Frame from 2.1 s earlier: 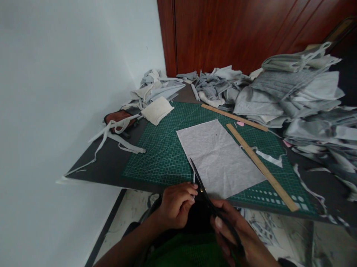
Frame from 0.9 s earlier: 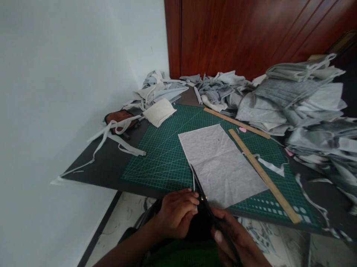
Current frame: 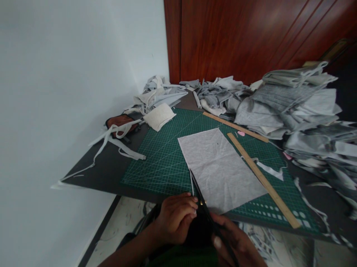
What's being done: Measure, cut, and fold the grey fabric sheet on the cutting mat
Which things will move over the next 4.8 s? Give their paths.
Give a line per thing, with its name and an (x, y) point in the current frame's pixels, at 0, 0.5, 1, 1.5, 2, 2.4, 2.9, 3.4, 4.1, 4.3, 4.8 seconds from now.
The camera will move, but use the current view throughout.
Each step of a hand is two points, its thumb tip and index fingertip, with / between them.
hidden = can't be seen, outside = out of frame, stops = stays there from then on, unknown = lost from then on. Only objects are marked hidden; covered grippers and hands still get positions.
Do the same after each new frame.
black tailor's scissors: (206, 211) (207, 209) (208, 207) (205, 203) (206, 203) (206, 203) (204, 202) (204, 202) (205, 200) (204, 199) (202, 193)
left hand: (192, 213)/(197, 217) (189, 176)/(191, 172) (183, 176)/(191, 173) (186, 176)/(191, 175) (187, 178)/(193, 177) (186, 178)/(192, 177) (183, 178)/(192, 178) (183, 178)/(193, 178) (183, 170)/(190, 162) (183, 172)/(190, 164) (184, 172)/(191, 167)

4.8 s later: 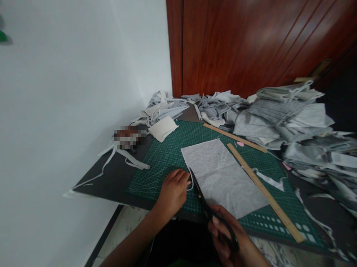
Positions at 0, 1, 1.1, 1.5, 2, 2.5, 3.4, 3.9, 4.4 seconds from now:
black tailor's scissors: (205, 202) (201, 199) (202, 199) (201, 199) (201, 200) (202, 198) (198, 190) (199, 190) (201, 193)
left hand: (187, 182)/(193, 176) (186, 181)/(197, 176) (186, 181)/(197, 176) (187, 182)/(197, 177) (186, 182)/(197, 177) (188, 179)/(190, 167) (187, 180)/(192, 168) (187, 179)/(191, 168) (187, 179)/(187, 166)
right hand: (212, 215)/(207, 212) (206, 211)/(201, 206) (205, 211)/(199, 206) (206, 211)/(198, 206) (205, 213)/(199, 205) (210, 208)/(206, 209) (200, 198)/(198, 198) (200, 199)/(199, 200) (208, 204)/(203, 204)

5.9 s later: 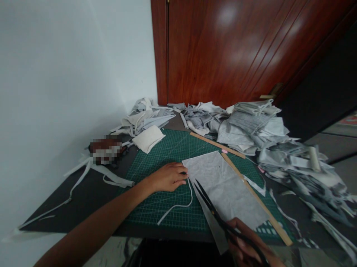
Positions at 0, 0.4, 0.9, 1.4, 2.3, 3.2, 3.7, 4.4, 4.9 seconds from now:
black tailor's scissors: (216, 216) (208, 211) (203, 201) (201, 197) (199, 194) stops
left hand: (185, 183)/(187, 181) (184, 179)/(187, 181) (185, 178)/(187, 180) (184, 178)/(186, 180) (184, 173)/(186, 174) (185, 173)/(186, 174) (185, 173)/(186, 174) (185, 170)/(185, 169) (184, 169)/(186, 169)
right hand: (237, 237)/(225, 232) (221, 225)/(214, 223) (212, 212)/(209, 215) (207, 204)/(206, 208) (205, 201)/(203, 205) (206, 203)/(203, 204) (207, 204)/(203, 203) (205, 202)/(203, 203) (203, 199)/(203, 201)

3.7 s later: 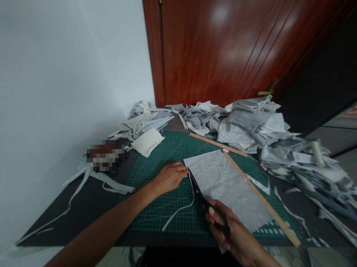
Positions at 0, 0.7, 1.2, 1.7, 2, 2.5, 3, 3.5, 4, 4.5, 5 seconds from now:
black tailor's scissors: (201, 197) (201, 197) (201, 195) (204, 202) (217, 213) (212, 213) (204, 202) (200, 197) stops
thin grey fabric strip: (189, 205) (189, 206) (189, 205) (190, 205) (195, 214) (194, 214) (195, 213) stops
left hand: (187, 175)/(187, 176) (186, 172)/(186, 172) (185, 172)/(187, 171) (187, 177)/(190, 165) (188, 182)/(193, 176) (187, 181)/(188, 185) (186, 179)/(186, 183) (188, 179)/(187, 183) (182, 172)/(185, 175) (180, 173)/(184, 175) (181, 173)/(183, 177)
right hand: (211, 208)/(206, 206) (209, 205)/(206, 206) (207, 202)/(206, 204) (218, 212)/(212, 213) (232, 231)/(226, 230) (226, 228)/(221, 226) (211, 209)/(213, 210) (206, 205)/(208, 207) (207, 203)/(208, 206) (206, 203)/(206, 206) (206, 205)/(204, 205)

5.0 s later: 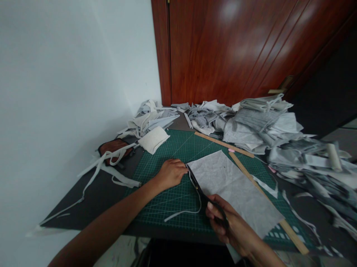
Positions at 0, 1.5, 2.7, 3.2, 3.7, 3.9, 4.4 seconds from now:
right hand: (208, 202)/(207, 203) (208, 202)/(206, 202) (205, 200)/(208, 199) (205, 197)/(207, 196) (204, 193)/(205, 194) (207, 192)/(207, 194) (202, 195)/(204, 195)

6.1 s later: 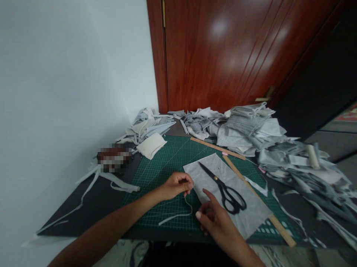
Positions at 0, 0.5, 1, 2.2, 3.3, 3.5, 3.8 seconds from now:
black tailor's scissors: (221, 185) (221, 185) (221, 185) (236, 158) (236, 154) stops
grey fabric sheet: (226, 195) (226, 195) (226, 195) (212, 180) (200, 167) (189, 160) (200, 175)
left hand: (194, 183)/(190, 187) (189, 188)/(191, 175) (197, 199)/(201, 178) (187, 175)/(183, 152) (186, 168)/(178, 162) (186, 166)/(174, 167) (202, 178)/(195, 173)
right hand: (197, 212)/(200, 191) (204, 220)/(196, 224) (279, 210)/(274, 190) (235, 164)/(239, 172) (238, 164)/(236, 166) stops

